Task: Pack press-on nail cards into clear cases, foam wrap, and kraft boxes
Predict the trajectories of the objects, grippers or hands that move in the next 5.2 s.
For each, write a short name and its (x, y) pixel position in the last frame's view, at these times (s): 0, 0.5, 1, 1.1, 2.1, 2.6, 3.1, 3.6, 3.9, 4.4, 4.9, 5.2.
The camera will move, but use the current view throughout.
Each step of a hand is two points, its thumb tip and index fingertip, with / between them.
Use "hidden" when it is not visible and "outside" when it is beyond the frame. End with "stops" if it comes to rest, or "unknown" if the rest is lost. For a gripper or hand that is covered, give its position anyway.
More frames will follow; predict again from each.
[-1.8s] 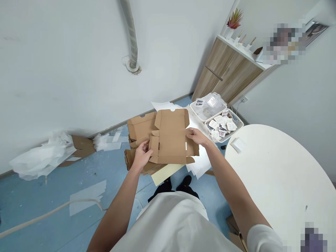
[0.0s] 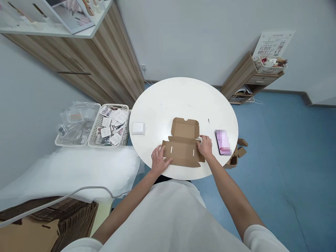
brown kraft mailer box: (184, 143) (184, 143) (183, 143) (182, 143) (181, 142) (179, 142) stops
left hand: (170, 159)/(165, 147) (170, 161)/(175, 161) (176, 161)/(178, 143) (176, 162)/(179, 141) (175, 161)/(170, 141) (164, 154)/(160, 149) (168, 151)/(166, 149) (168, 150)/(166, 149) (167, 150)/(165, 148) (166, 152)/(165, 149) (172, 164)/(168, 143) (173, 162)/(170, 141)
right hand: (199, 143)/(200, 137) (197, 142)/(195, 137) (197, 142)/(191, 140) (197, 143)/(191, 141) (190, 158)/(186, 141) (189, 158)/(186, 141) (187, 158)/(184, 141) (186, 160)/(184, 140) stops

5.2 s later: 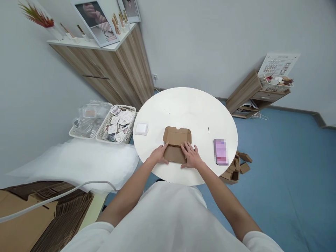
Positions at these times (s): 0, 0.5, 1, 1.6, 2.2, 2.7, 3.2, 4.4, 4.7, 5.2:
brown kraft mailer box: (176, 146) (179, 146) (179, 147) (182, 149) (183, 147) (183, 146) (186, 142) stops
white foam-wrapped case: (141, 129) (141, 129) (141, 129) (141, 129) (141, 129) (141, 129) (141, 129) (139, 129) (148, 130) (184, 144)
left hand: (169, 164)/(169, 144) (171, 165)/(170, 145) (172, 166)/(171, 144) (178, 168)/(174, 147) (172, 160)/(169, 145) (170, 158)/(172, 152) (174, 155)/(172, 149) (140, 135)/(138, 131) (147, 136)/(146, 132) (179, 149)/(179, 143)
right hand: (181, 167)/(182, 146) (194, 161)/(199, 148) (190, 158)/(192, 147) (193, 159)/(194, 155) (193, 159)/(194, 156) (195, 158)/(194, 155) (197, 154)/(197, 151) (146, 135)/(147, 130) (156, 136)/(157, 131) (190, 149)/(190, 145)

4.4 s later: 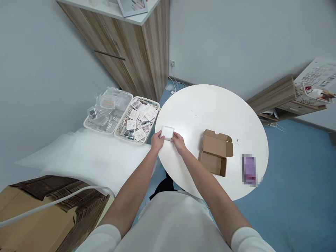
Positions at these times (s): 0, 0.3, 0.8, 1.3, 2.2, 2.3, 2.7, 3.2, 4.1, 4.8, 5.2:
brown kraft mailer box: (215, 153) (215, 153) (215, 153) (215, 153) (215, 153) (215, 153) (216, 148) (215, 157) (209, 161) (209, 159) (214, 161)
white foam-wrapped case: (167, 132) (183, 139) (227, 164) (224, 167) (231, 170) (231, 170) (231, 170) (231, 170) hidden hidden hidden
left hand: (164, 137)/(161, 131) (175, 142)/(174, 136) (211, 162)/(210, 156) (206, 166)/(207, 164) (204, 153)/(199, 148) (203, 146)/(198, 144) (208, 139)/(208, 142) (201, 147)/(204, 147) (203, 166)/(199, 153) (200, 169)/(197, 158) (211, 173)/(206, 157)
right hand: (172, 139)/(172, 132) (187, 144)/(187, 138) (224, 165)/(223, 160) (219, 169)/(215, 164) (233, 162)/(231, 158) (239, 156)/(235, 153) (237, 145)/(227, 146) (235, 166)/(230, 152) (222, 168)/(222, 160) (220, 173)/(221, 166) (232, 167)/(229, 166)

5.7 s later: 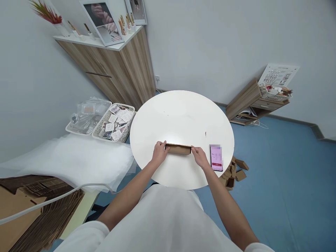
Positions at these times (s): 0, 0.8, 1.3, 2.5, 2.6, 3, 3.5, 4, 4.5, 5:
brown kraft mailer box: (178, 149) (178, 149) (178, 149) (181, 151) (182, 151) (182, 153) (184, 162) (185, 167) (221, 161) (262, 169)
left hand: (168, 148)/(167, 142) (169, 147)/(169, 143) (169, 148)/(169, 142) (170, 149)/(171, 147) (171, 149)/(171, 147) (171, 151)/(171, 148) (174, 157)/(172, 159) (175, 165)/(172, 164) (206, 169)/(204, 161) (255, 173)/(251, 163)
right hand: (193, 149)/(190, 151) (191, 147)/(190, 148) (191, 149)/(190, 146) (193, 150)/(193, 151) (194, 150)/(193, 152) (195, 153)/(193, 151) (196, 159)/(195, 162) (196, 170)/(197, 166) (238, 171)/(239, 165) (278, 178)/(277, 174)

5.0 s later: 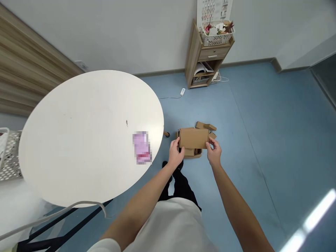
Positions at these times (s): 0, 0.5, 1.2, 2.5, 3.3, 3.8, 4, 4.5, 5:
brown kraft mailer box: (194, 139) (191, 144) (188, 148) (127, 227) hidden hidden hidden hidden hidden
left hand: (183, 148)/(180, 137) (186, 145)/(184, 142) (186, 144)/(181, 140) (37, 224)/(46, 211) outside outside outside outside outside
right hand: (208, 143)/(209, 138) (198, 144)/(198, 143) (191, 142)/(193, 139) (56, 210)/(65, 197) outside outside outside outside outside

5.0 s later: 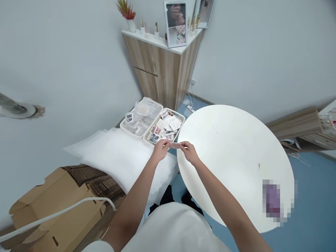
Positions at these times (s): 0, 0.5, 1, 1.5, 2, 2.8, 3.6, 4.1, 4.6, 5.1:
pink press-on nail card: (175, 146) (224, 177) (244, 186) (240, 186) (236, 186) (240, 187) (198, 158) (189, 148) stops
left hand: (169, 144)/(172, 142) (218, 170)/(217, 168) (234, 185)/(230, 183) (228, 186)/(224, 183) (229, 187)/(223, 182) (230, 186)/(225, 180) (193, 163)/(192, 153) (184, 153)/(186, 145) stops
right hand: (180, 146)/(178, 145) (231, 184)/(227, 175) (249, 192)/(243, 184) (248, 186)/(242, 181) (243, 184)/(238, 181) (246, 191)/(240, 183) (200, 166)/(201, 153) (192, 155)/(192, 145) (191, 157)/(194, 147) (191, 157)/(194, 146)

